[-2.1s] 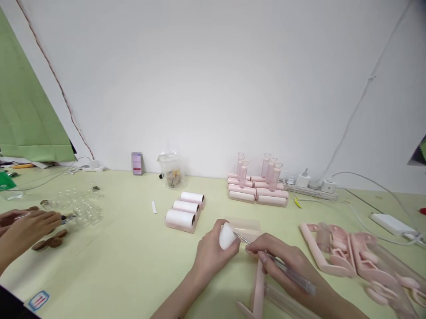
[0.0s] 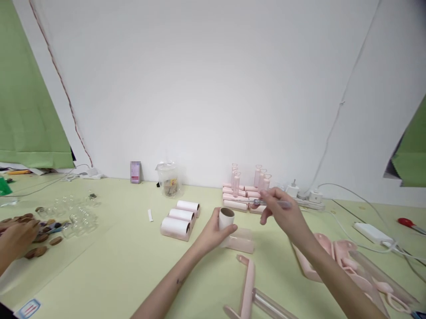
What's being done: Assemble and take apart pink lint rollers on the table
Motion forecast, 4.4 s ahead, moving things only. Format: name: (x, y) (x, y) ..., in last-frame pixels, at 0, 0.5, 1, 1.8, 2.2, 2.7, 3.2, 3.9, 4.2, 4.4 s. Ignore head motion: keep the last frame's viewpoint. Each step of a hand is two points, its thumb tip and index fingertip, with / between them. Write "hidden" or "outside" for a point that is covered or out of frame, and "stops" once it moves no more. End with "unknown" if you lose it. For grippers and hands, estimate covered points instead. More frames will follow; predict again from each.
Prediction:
clear-handled screwdriver: (273, 204) (253, 204) (283, 185) (317, 192) (370, 233) (347, 309) (347, 309) hidden hidden hidden
white lint roll: (226, 224) (247, 226) (240, 219) (239, 235) (236, 238) (174, 244) (172, 240) stops
translucent pink roller cover: (240, 242) (240, 242) (240, 242) (240, 248) (238, 248) (176, 255) (171, 250) stops
pink roller frame: (248, 289) (248, 289) (248, 289) (248, 289) (248, 289) (248, 289) (263, 263) (240, 246) (270, 249) (288, 256)
clear handle tube: (274, 307) (274, 307) (274, 307) (274, 307) (274, 307) (268, 304) (272, 297) (274, 258) (284, 248) (306, 269)
left hand: (236, 225)/(229, 214) (259, 233)/(254, 215) (253, 224)/(243, 203) (252, 249)/(251, 223) (245, 246)/(246, 226) (178, 251)/(185, 231) (270, 270)/(264, 256) (242, 246)/(243, 245) (279, 245)/(274, 240) (294, 243)/(288, 239)
right hand: (260, 192)/(263, 203) (251, 201)/(252, 204) (288, 182)/(286, 183) (328, 184)/(326, 180) (383, 216)/(375, 204) (273, 308)/(275, 298) (272, 302)/(265, 287) (282, 271)/(271, 247) (288, 247)/(287, 249) (278, 215)/(281, 211)

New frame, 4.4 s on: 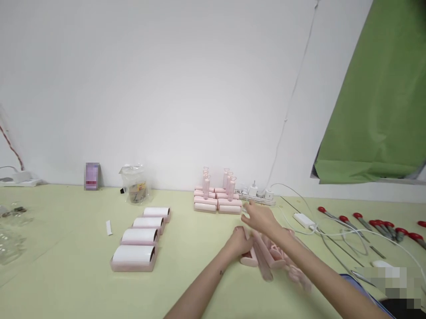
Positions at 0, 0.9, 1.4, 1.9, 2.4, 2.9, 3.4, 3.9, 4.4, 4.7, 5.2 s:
clear-handled screwdriver: hidden hidden (253, 254) (296, 258) (266, 267) (301, 275) (289, 241) (284, 231) (244, 269) (247, 304) (290, 241)
white lint roll: (230, 209) (214, 253) (200, 266) (186, 276) (192, 294) (183, 288) (191, 287) (192, 286) (197, 293) (207, 318) (196, 300)
translucent pink roller cover: (230, 213) (216, 258) (195, 270) (208, 239) stops
pink roller frame: (230, 203) (214, 244) (213, 263) (197, 270) (206, 285) (197, 285) (205, 282) (204, 282) (208, 285) (223, 307) (211, 291)
clear handle tube: (231, 189) (219, 224) (238, 245) (220, 256) (231, 271) (228, 282) (228, 269) (227, 268) (223, 271) (237, 300) (288, 252)
pink handle cap with loop: hidden (221, 208) (275, 231) (247, 251) (258, 268) (277, 279) (277, 240) hidden hidden hidden hidden
left hand: (254, 238)/(249, 235) (215, 261)/(203, 228) (192, 238)/(209, 242) (197, 253)/(200, 254) (201, 283)/(211, 272) (195, 269)/(207, 276) (200, 267)/(208, 269) (201, 267)/(208, 268) (206, 275)/(214, 272) outside (198, 276)/(216, 275)
right hand: (242, 214)/(244, 211) (214, 231)/(220, 231) (230, 255)/(225, 244) (288, 236)/(278, 254) (251, 249)/(251, 261) (267, 250)/(268, 272) (275, 228)/(271, 223) (277, 211)/(277, 224) (234, 261)/(227, 257) (230, 289)/(233, 305) (273, 236)/(275, 243)

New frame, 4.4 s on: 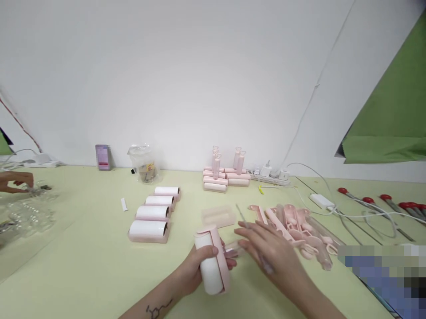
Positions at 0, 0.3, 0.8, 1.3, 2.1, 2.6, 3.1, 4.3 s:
clear-handled screwdriver: (257, 246) (258, 276) (308, 221) (294, 208) (259, 271) (252, 274) hidden (248, 264)
white lint roll: (209, 264) (219, 288) (208, 271) (207, 264) (210, 277) (208, 261) (202, 254) (204, 257)
pink roller frame: (220, 259) (236, 283) (223, 267) (219, 262) (223, 279) (223, 275) hidden hidden
clear handle tube: (237, 249) (250, 277) (306, 232) (302, 227) hidden hidden hidden hidden
left hand: (218, 249)/(225, 246) (226, 295)/(250, 292) (210, 252)/(228, 250) (217, 244)/(213, 241) (232, 265)/(227, 253) (229, 255)/(217, 241) (207, 227)/(205, 232) (216, 236)/(210, 239)
right hand: (247, 239)/(239, 235) (242, 263)/(244, 275) (290, 216)/(289, 222) (281, 204)/(282, 203) (245, 267)/(229, 259) (242, 267)/(225, 255) unknown

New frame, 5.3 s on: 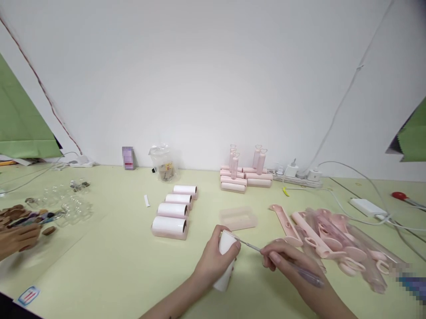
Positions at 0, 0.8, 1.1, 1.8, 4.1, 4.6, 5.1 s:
clear-handled screwdriver: (286, 262) (264, 205) (271, 197) (260, 195) hidden hidden hidden
white lint roll: (226, 261) (212, 219) (228, 205) (253, 207) (158, 242) stops
pink roller frame: hidden (305, 272) (305, 272) (305, 272) hidden (302, 259) (302, 259)
white lint roll: (233, 187) (233, 187) (233, 187) (233, 187) (233, 187) (233, 187) (250, 242)
translucent pink roller cover: (233, 191) (233, 191) (233, 191) (233, 191) (233, 191) (233, 191) (250, 248)
pink roller frame with clear handle: (233, 180) (233, 180) (233, 180) (233, 180) (233, 180) (233, 180) (255, 231)
left hand: (238, 239)/(231, 236) (229, 210)/(218, 205) (237, 198)/(232, 192) (269, 213)/(258, 199) (192, 255)/(205, 249) unknown
right hand: (268, 253)/(262, 259) (253, 194)/(254, 207) (263, 191)/(262, 198) (257, 194)/(255, 196) unknown

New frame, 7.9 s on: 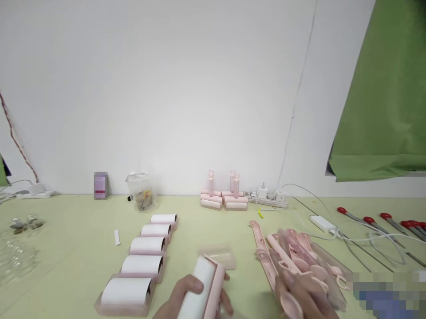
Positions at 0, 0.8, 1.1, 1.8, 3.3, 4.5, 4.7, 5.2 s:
clear-handled screwdriver: hidden (279, 244) (268, 283) (266, 294) outside (234, 271) (234, 271) (236, 247)
white lint roll: (197, 289) (204, 297) (208, 307) (211, 310) (204, 296) (196, 259) (196, 260) (192, 260)
pink roller frame with clear handle: (215, 291) (219, 300) (224, 311) (226, 314) (227, 315) outside stops
left hand: (201, 279)/(226, 276) (214, 278)/(235, 288) (222, 291)/(240, 294) (228, 299)/(231, 281) (213, 272)/(210, 265) (203, 260)/(198, 244) (204, 261)/(198, 244) (198, 260)/(191, 250)
right hand: (280, 270)/(284, 303) (263, 233)/(262, 248) (249, 278)/(249, 292) (246, 282)/(244, 287) (246, 301)/(228, 289) (220, 270)/(214, 273) (220, 272)/(215, 274) (227, 240)/(224, 248)

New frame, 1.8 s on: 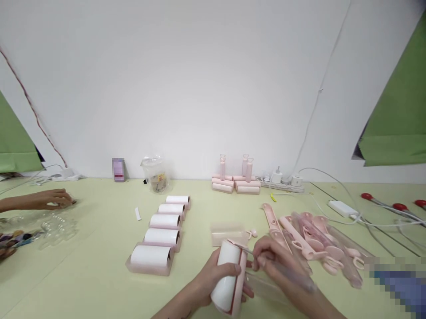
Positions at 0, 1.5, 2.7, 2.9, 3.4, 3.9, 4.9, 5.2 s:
clear-handled screwdriver: (280, 267) (263, 288) (248, 246) (248, 246) (250, 226) (237, 227) (242, 210) (281, 181)
white lint roll: (226, 276) (219, 265) (211, 234) (211, 235) (207, 236) (204, 241) (234, 218) (232, 210)
left hand: (242, 269)/(244, 254) (226, 246)/(224, 240) (217, 236)/(211, 222) (217, 237)/(211, 223) (212, 236)/(205, 227) (212, 231)/(206, 229) (245, 220)/(239, 209) (242, 210)/(230, 192)
right hand: (260, 256)/(257, 260) (258, 272)/(240, 261) (233, 245)/(228, 246) (233, 246)/(229, 248) (240, 219)/(236, 227) (228, 220)/(237, 230) (234, 206)/(242, 219) (302, 166)/(283, 176)

